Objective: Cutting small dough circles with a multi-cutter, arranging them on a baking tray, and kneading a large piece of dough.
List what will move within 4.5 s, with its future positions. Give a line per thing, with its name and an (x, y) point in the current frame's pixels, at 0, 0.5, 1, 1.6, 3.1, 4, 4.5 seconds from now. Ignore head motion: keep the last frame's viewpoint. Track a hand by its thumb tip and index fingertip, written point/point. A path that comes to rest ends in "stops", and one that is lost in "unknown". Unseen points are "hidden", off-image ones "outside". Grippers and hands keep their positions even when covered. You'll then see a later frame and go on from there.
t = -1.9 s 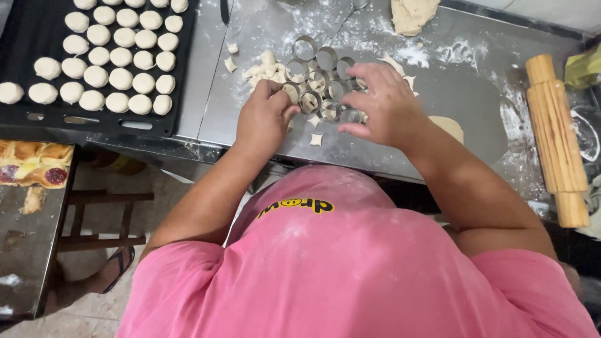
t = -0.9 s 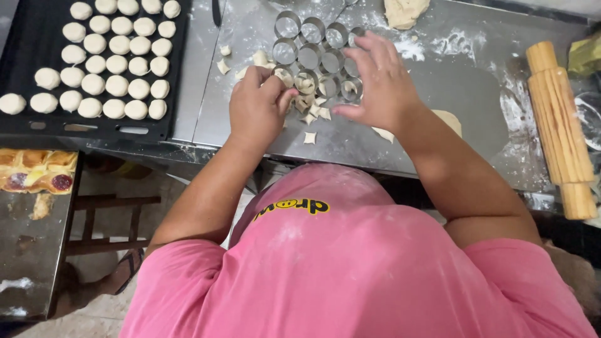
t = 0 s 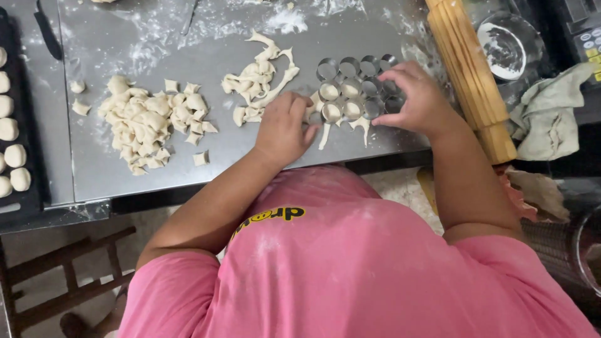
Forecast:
metal multi-ring dough cutter: (359, 90) (359, 93) (358, 89) (354, 81) (346, 79) stops
left hand: (314, 127)/(308, 106) (295, 103)/(297, 102) (334, 118)/(331, 84) (349, 80)/(341, 48) (347, 72)/(338, 41) (339, 71)/(327, 39) (309, 104)/(305, 84)
right hand: (374, 124)/(380, 82) (380, 125)/(380, 81) (378, 120)/(377, 76) (362, 74)/(363, 52) (347, 71)/(346, 43) (351, 76)/(356, 39) (374, 109)/(375, 88)

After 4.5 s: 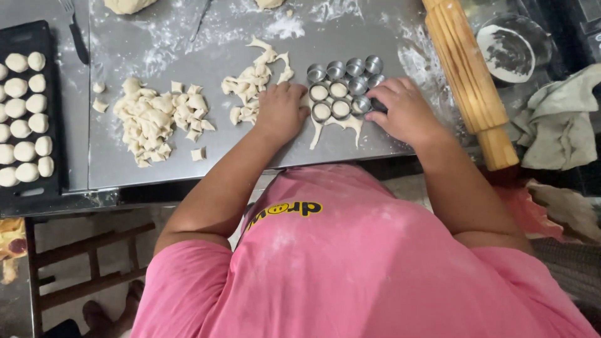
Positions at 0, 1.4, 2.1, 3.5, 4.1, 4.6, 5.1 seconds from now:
metal multi-ring dough cutter: (346, 89) (385, 41) (379, 55) stops
small dough circle: (319, 92) hidden (316, 98) (260, 145) (220, 164) (29, 175) outside
small dough circle: (339, 89) (339, 89) (339, 89) (332, 98) (325, 70) (301, 92) (283, 108)
left hand: (307, 111)/(303, 93) (328, 93)/(309, 89) (320, 102)/(311, 86) (265, 147)/(259, 133) (225, 164)/(220, 152) (54, 176)/(35, 161) outside
right hand: (369, 117)/(370, 97) (390, 71)/(402, 58) (327, 87)/(325, 85) (346, 100)/(338, 93) (336, 64)/(327, 61) unknown

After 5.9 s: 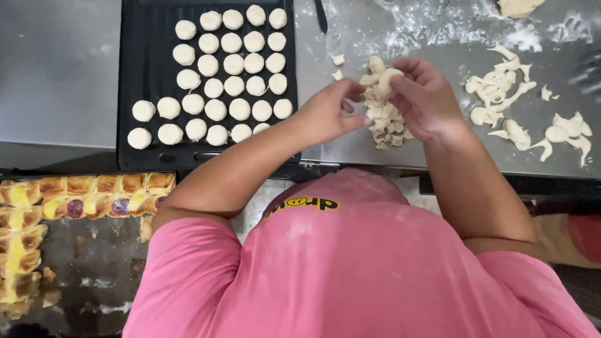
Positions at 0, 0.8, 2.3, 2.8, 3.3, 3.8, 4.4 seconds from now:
small dough circle: (390, 83) (418, 80) (162, 70) hidden hidden hidden hidden
left hand: (369, 121)/(362, 92) (394, 91)/(401, 89) (166, 66)/(164, 59) (231, 89)/(231, 76) (361, 147)/(367, 142) (395, 157)/(398, 153) (446, 148)/(450, 148)
right hand: (396, 76)/(396, 66) (417, 78)/(431, 64) (521, 154)/(512, 142) outside (588, 134)/(567, 115) (569, 148)/(575, 135) (526, 131)/(531, 120)

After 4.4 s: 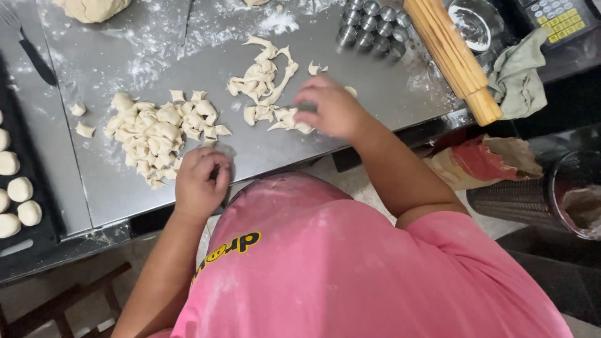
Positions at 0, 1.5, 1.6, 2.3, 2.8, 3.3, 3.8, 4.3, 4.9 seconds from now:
small dough circle: (350, 92) (357, 99) (362, 92) (386, 118) (296, 134) (165, 141) (28, 193) (13, 193) outside
small dough circle: (329, 102) (329, 102) (329, 102) (338, 100) outside outside outside stops
left hand: (226, 161)/(227, 161) (260, 135)/(257, 122) (292, 118)/(291, 103) (335, 108)/(335, 92) outside outside outside (7, 200)/(7, 185) outside
right hand: (292, 118)/(296, 105) (353, 109)/(360, 99) (361, 104)/(365, 93) (384, 122)/(386, 111) (294, 136)/(288, 122) (167, 150)/(155, 129) (28, 201)/(22, 191) (52, 213)/(38, 176) (193, 191)/(187, 180)

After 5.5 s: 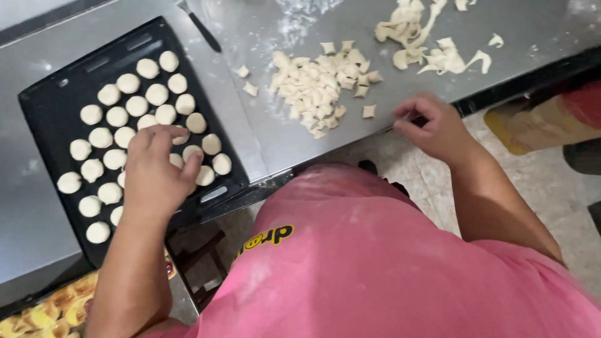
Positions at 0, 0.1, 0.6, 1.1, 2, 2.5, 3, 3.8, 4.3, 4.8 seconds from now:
mass of dough scraps: (317, 86) (317, 86) (317, 86) (350, 70) (340, 77) (369, 71) (345, 49) (387, 52) (355, 83) (329, 50)
stringy dough trimmings: (408, 25) (408, 25) (408, 25) (414, 16) (393, 33) hidden hidden hidden hidden hidden
left hand: (198, 153)/(184, 130) (230, 158)/(216, 132) (337, 150)/(283, 105) (390, 88)/(336, 53) (307, 72)/(293, 55) (380, 97)/(352, 50) (364, 44)/(334, 26) (380, 70)/(341, 23) (344, 102)/(316, 79) (365, 101)/(346, 68)
right hand: (393, 126)/(397, 112) (433, 97)/(441, 80) (427, 95)/(470, 30) (378, 111)/(362, 58) (419, 52)/(411, 16) (387, 114)/(371, 43) (347, 73)/(337, 22) (421, 28)/outside (360, 119)/(349, 65) (336, 44)/(325, 23)

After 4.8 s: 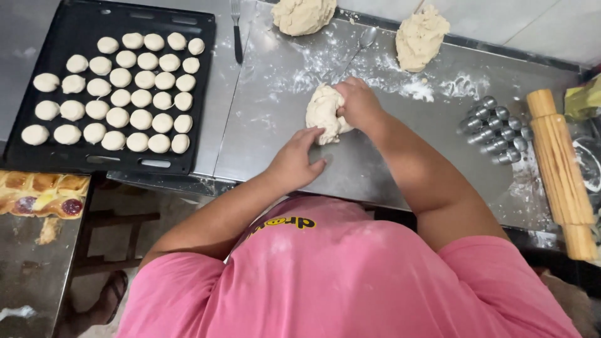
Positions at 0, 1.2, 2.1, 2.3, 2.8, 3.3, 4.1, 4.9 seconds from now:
mass of dough scraps: (328, 113) (342, 118) (331, 164) (329, 155) (331, 96) (340, 144) (346, 162) (389, 154)
left hand: (325, 164)/(324, 130) (351, 115)/(343, 100) (337, 196)/(335, 141) (337, 177)/(333, 128) (337, 94)/(330, 65) (313, 156)/(313, 133) (362, 145)/(353, 143) (367, 161)/(347, 114)
right hand: (335, 112)/(335, 92) (342, 101)/(350, 80) (325, 191)/(333, 148) (328, 178)/(333, 134) (330, 93)/(338, 74) (367, 166)/(367, 153) (346, 151)/(350, 133) (372, 160)/(392, 140)

